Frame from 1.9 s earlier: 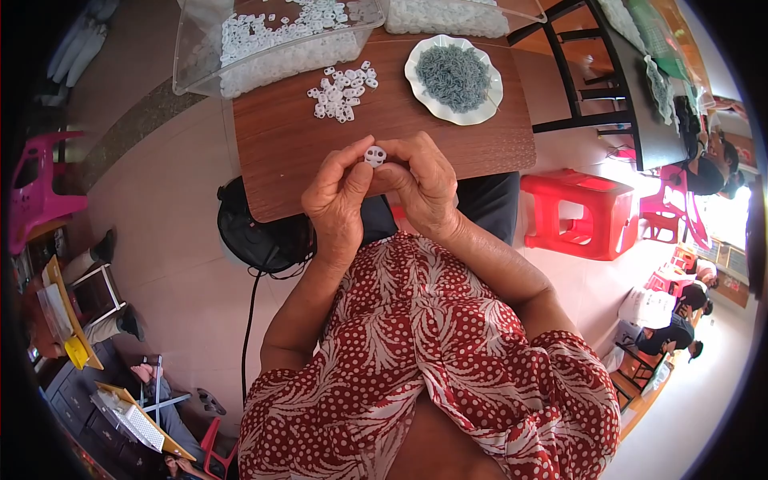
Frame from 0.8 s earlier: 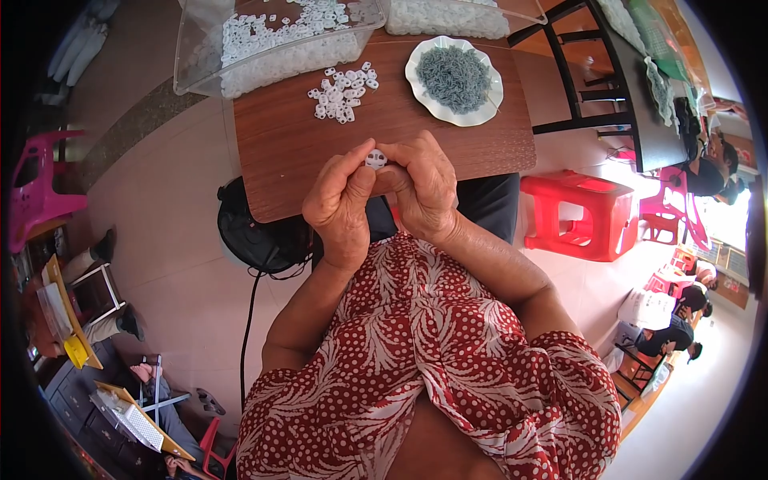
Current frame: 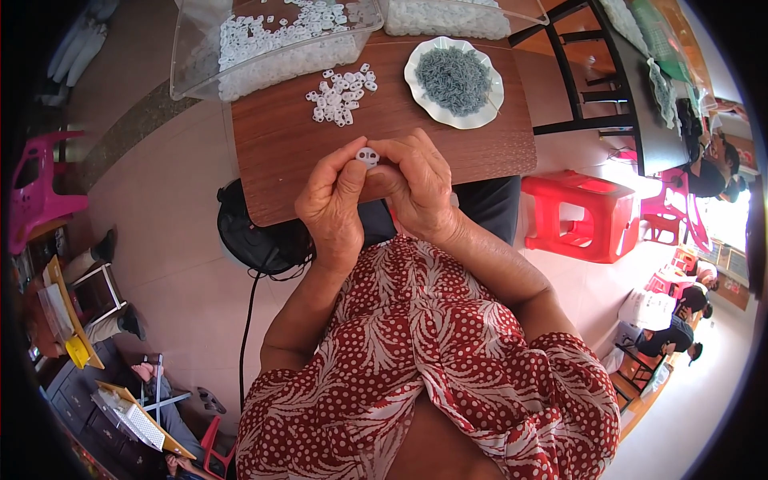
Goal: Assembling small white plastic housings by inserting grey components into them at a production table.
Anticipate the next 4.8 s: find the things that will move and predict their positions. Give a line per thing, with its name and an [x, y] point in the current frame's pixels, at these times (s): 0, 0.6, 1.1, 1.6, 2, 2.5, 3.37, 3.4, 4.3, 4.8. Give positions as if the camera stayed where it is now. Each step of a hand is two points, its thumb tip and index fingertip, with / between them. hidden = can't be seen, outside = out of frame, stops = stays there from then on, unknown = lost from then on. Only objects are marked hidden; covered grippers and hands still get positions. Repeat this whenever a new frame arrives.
white oval plastic housing: [367, 155] [369, 171] [363, 164] [365, 170] [365, 167] [368, 170] [365, 157] [368, 157] hidden hidden
left hand: [357, 162]/[358, 141] [361, 178]/[361, 156] [354, 172]/[358, 149] [354, 177]/[357, 154] [353, 175]/[357, 154] [355, 178]/[361, 159] [355, 164]/[346, 139] [357, 164]/[347, 140] [347, 147]/[345, 135] [335, 128]/[336, 118]
right hand: [373, 170]/[378, 145] [371, 180]/[378, 157] [366, 176]/[374, 152] [366, 186]/[374, 156] [367, 180]/[374, 155] [366, 178]/[376, 156] [377, 162]/[377, 152] [378, 159]/[378, 150] [382, 95]/[375, 91] [384, 102]/[379, 98]

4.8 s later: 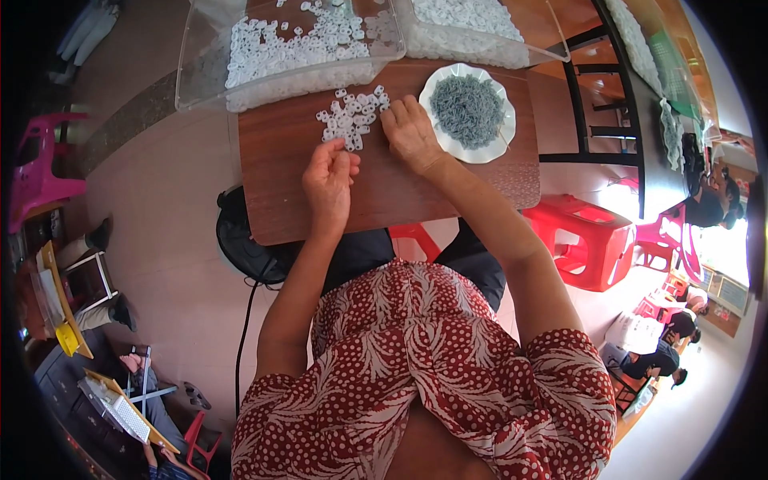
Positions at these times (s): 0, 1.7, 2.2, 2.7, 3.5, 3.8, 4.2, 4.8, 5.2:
white scalloped plate of grey springs: [467, 113] [475, 111] [482, 109] [483, 109] [490, 106] [491, 106] [476, 114] stops
left hand: [344, 152]/[345, 141] [369, 168]/[371, 155] [427, 147]/[431, 129] [425, 142]/[433, 124] [448, 156]/[445, 116] [431, 167]/[426, 122] [414, 171]/[412, 127] [370, 144]/[382, 126] [344, 153]/[350, 139]
right hand: [394, 126]/[390, 122] [444, 131]/[448, 129] [454, 133]/[457, 131] [456, 135]/[458, 132] [468, 137]/[471, 134] [468, 138]/[470, 135] [446, 144]/[448, 141] [460, 128]/[458, 123] [405, 137]/[400, 130]

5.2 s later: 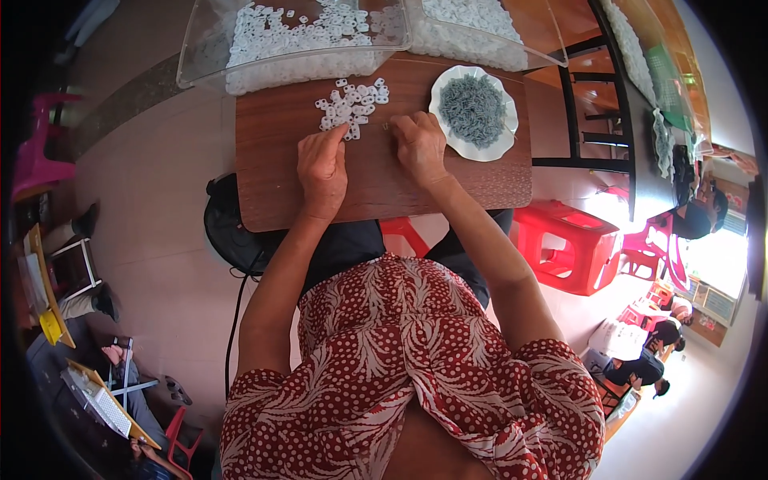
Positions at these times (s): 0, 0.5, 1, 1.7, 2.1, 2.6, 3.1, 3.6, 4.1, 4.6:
small white plastic insert: hidden hidden hidden hidden hidden [350, 145] [357, 152] [366, 160] [376, 169] [388, 183]
small grey spring: [388, 126] hidden hidden hidden hidden hidden hidden hidden [388, 169] [398, 184]
left hand: [340, 143]/[348, 128] [321, 158]/[323, 144] [313, 147]/[314, 133] [316, 136]/[316, 124] [350, 147]/[357, 134] [343, 151]/[347, 137] [350, 150]/[344, 145] [342, 168]/[341, 168] [374, 171]/[374, 167] [390, 182]/[392, 181]
right hand: [401, 131]/[396, 124] [389, 127]/[388, 121] [382, 127]/[383, 122] [381, 120]/[383, 119] [396, 142]/[399, 138] [398, 154]/[403, 150] [398, 166]/[399, 156] [395, 181]/[397, 170] [399, 180]/[396, 169] [402, 188]/[404, 171]

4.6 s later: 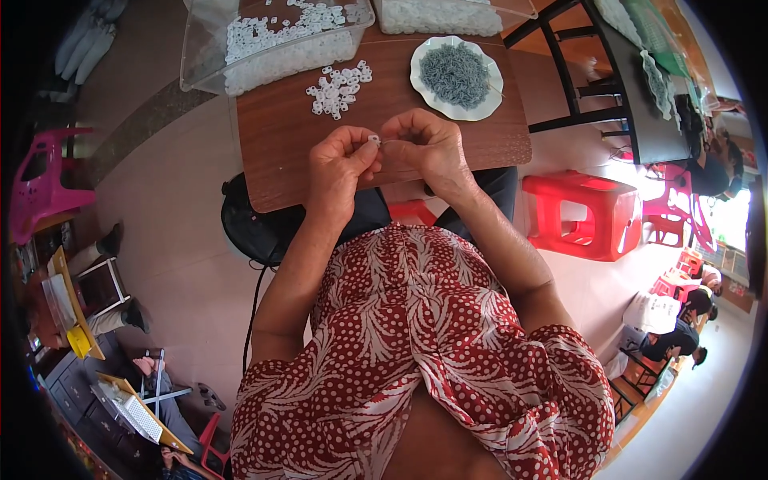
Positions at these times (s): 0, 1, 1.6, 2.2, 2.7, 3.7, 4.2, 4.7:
small white plastic insert: [373, 142] [366, 140] [362, 143] [352, 144] [348, 144] [353, 144] [363, 141] [365, 143]
small grey spring: [383, 142] [373, 141] [367, 142] [357, 141] [354, 142] [359, 141] [368, 138] [370, 138]
left hand: [374, 140]/[377, 140] [363, 139]/[368, 138] [364, 141]/[367, 140] [347, 140]/[351, 142] [342, 142]/[347, 144] [347, 141]/[351, 143] [355, 137]/[359, 139] [357, 140]/[360, 139]
right hand: [386, 144]/[387, 130] [380, 144]/[378, 134] [373, 143]/[377, 142] [373, 131]/[370, 124] [378, 86]/[372, 82] [378, 129]/[379, 121] [380, 138]/[374, 135] [384, 134]/[381, 130]

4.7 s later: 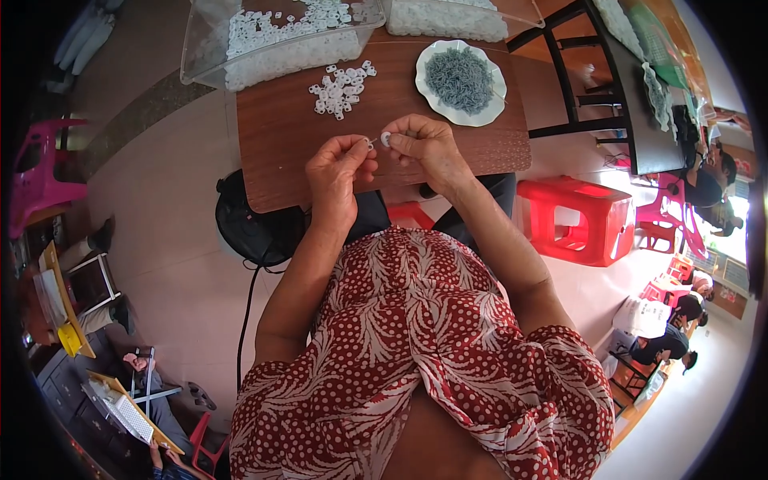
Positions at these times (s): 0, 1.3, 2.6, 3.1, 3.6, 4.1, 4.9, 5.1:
left hand: [362, 142]/[365, 141] [372, 146]/[372, 141] [372, 143]/[369, 129] [368, 142]/[370, 131] [371, 143]/[368, 125] [374, 144]/[372, 124] [367, 146]/[367, 130] [367, 148]/[365, 131]
right hand: [389, 137]/[386, 133] [384, 137]/[380, 129] [381, 153]/[377, 137] stops

